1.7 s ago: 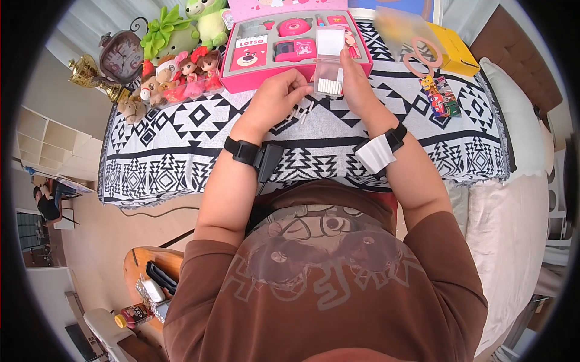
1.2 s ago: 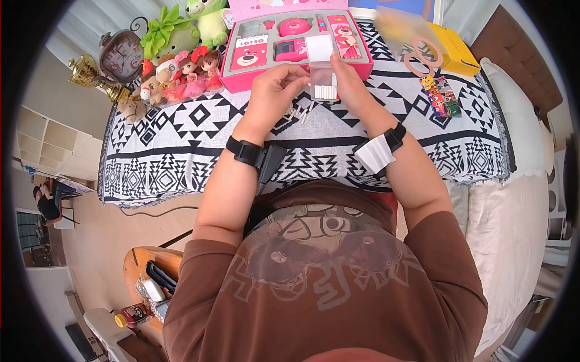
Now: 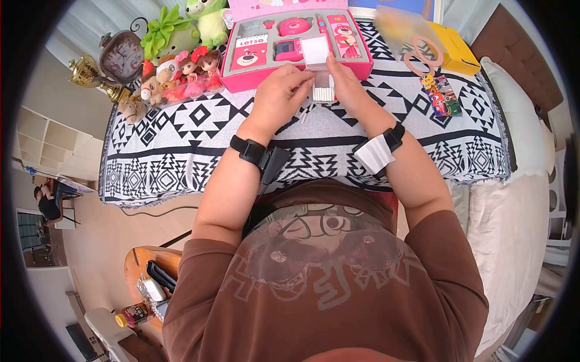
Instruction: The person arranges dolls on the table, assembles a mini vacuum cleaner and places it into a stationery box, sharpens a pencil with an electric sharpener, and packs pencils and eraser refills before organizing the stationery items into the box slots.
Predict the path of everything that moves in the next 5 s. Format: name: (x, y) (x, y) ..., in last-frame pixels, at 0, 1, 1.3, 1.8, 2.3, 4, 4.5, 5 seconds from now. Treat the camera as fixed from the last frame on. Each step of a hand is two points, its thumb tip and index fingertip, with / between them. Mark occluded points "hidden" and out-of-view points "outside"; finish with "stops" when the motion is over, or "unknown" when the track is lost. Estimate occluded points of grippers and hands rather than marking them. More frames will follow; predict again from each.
small white eraser refill: hidden hidden (304, 78) (313, 80) (315, 86) hidden hidden hidden
left hand: (309, 84)/(312, 77) (310, 96)/(306, 93) (300, 75)/(299, 71) (311, 84)/(308, 79) (312, 84)/(312, 78) (296, 98)/(278, 87) (314, 102)/(305, 89) (303, 84)/(302, 83)
right hand: (329, 55)/(307, 68) (342, 49)/(316, 61) (335, 51)/(311, 64) (330, 54)/(307, 66) (329, 54)/(306, 66) (338, 50)/(312, 61) stops

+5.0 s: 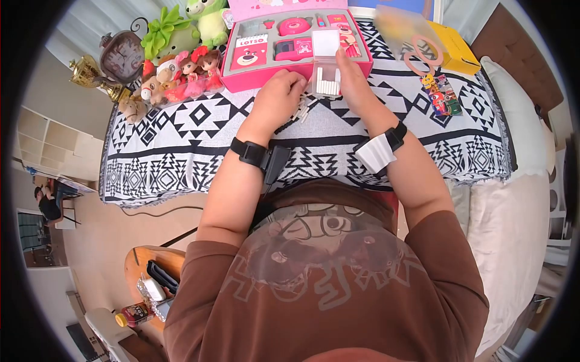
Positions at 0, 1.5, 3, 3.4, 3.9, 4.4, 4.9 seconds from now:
left hand: (303, 83)/(302, 82) (315, 84)/(315, 76) (308, 93)/(311, 85) (315, 102)/(322, 93) (311, 100)/(309, 92) (314, 101)/(306, 97) (300, 72)/(301, 66)
right hand: (339, 49)/(315, 57) (329, 54)/(306, 68) (343, 48)/(316, 60) stops

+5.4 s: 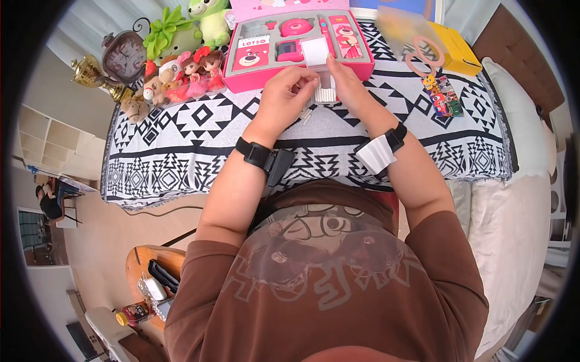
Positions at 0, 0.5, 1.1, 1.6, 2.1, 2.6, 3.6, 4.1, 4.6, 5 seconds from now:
clear plastic eraser refill case with hinged lid: (324, 79) (324, 79) (324, 80) (324, 80) (324, 79) (326, 79) (336, 68) (335, 68) (322, 80) (322, 81)
left hand: (315, 84)/(316, 77) (319, 88)/(319, 80) (320, 91)/(324, 78) (321, 90)/(319, 78) (321, 90)/(319, 77) (318, 88)/(319, 75) (304, 82)/(303, 77) (305, 97)/(303, 93) (306, 75)/(304, 70) (314, 85)/(313, 81)
right hand: (330, 54)/(309, 67) (329, 56)/(309, 68) (326, 57)/(307, 69) (328, 57)/(306, 69) (329, 55)/(307, 69) (331, 54)/(309, 67) (353, 45)/(325, 53) (354, 45)/(324, 56) (331, 54)/(307, 66) (329, 56)/(308, 69)

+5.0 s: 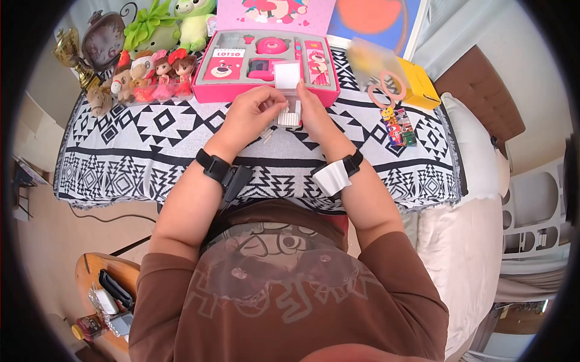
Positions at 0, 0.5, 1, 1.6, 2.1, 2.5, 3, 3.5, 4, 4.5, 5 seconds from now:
clear plastic eraser refill case with hinged lid: (289, 103) (288, 104) (289, 105) (289, 103) (304, 94) (303, 94) (305, 94) (304, 94) (305, 94) (299, 97) (292, 102)
left hand: (283, 107)/(282, 102) (283, 109)/(283, 105) (284, 111)/(285, 103) (283, 109)/(282, 99) (276, 125)/(274, 119) (272, 118)/(272, 112) (268, 116)/(270, 108) (271, 114)/(272, 109) (273, 113)/(278, 106) (274, 93)/(276, 86) (282, 103)/(283, 98)
right hand: (301, 81)/(278, 90) (298, 82)/(276, 89) (299, 82)/(275, 92) (304, 79)/(278, 89) (327, 74)/(295, 81) (325, 74)/(294, 82) (325, 74)/(294, 83) (325, 75)/(293, 80) (326, 73)/(295, 82) (318, 75)/(290, 79) (305, 79)/(280, 86)

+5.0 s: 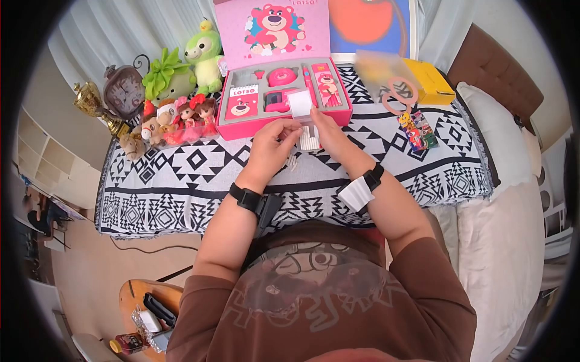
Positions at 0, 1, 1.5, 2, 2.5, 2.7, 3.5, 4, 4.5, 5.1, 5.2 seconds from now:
clear plastic eraser refill case with hinged lid: (307, 129) (304, 133) (305, 130) (318, 117) (318, 118) (317, 119) (305, 130) stops
left hand: (298, 132)/(297, 127) (303, 140)/(303, 133) (303, 140)/(305, 130) (291, 145)/(292, 136) (290, 148)/(292, 142) (289, 147)/(292, 141) (288, 124)/(287, 117) (300, 133)/(298, 126) (302, 139)/(302, 135) stops
right hand: (314, 106)/(294, 116) (307, 111)/(291, 120) (310, 109)/(292, 120) (334, 96)/(309, 106) (332, 96)/(308, 106) (331, 96)/(308, 105) (312, 106)/(292, 117) (307, 111)/(291, 118) (305, 113)/(290, 122) stops

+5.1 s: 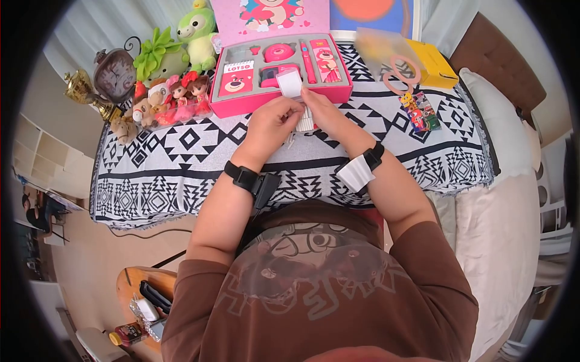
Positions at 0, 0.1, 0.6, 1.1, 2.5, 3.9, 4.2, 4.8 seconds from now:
clear plastic eraser refill case with hinged lid: (302, 110) (301, 109) (302, 108) (319, 92) (301, 111) (301, 110) (303, 106) (311, 99)
left hand: (298, 114)/(300, 110) (298, 114)/(300, 109) (302, 115)/(301, 108) (292, 122)/(291, 113) (300, 114)/(302, 108) (302, 119)/(306, 107) (293, 107)/(293, 101) (279, 113)/(275, 112)
right hand: (303, 87)/(285, 98) (303, 87)/(285, 98) (306, 84)/(288, 96) (336, 70)/(308, 79) (304, 88)/(285, 98) (304, 87)/(285, 100) (309, 81)/(289, 95) (324, 75)/(298, 87)

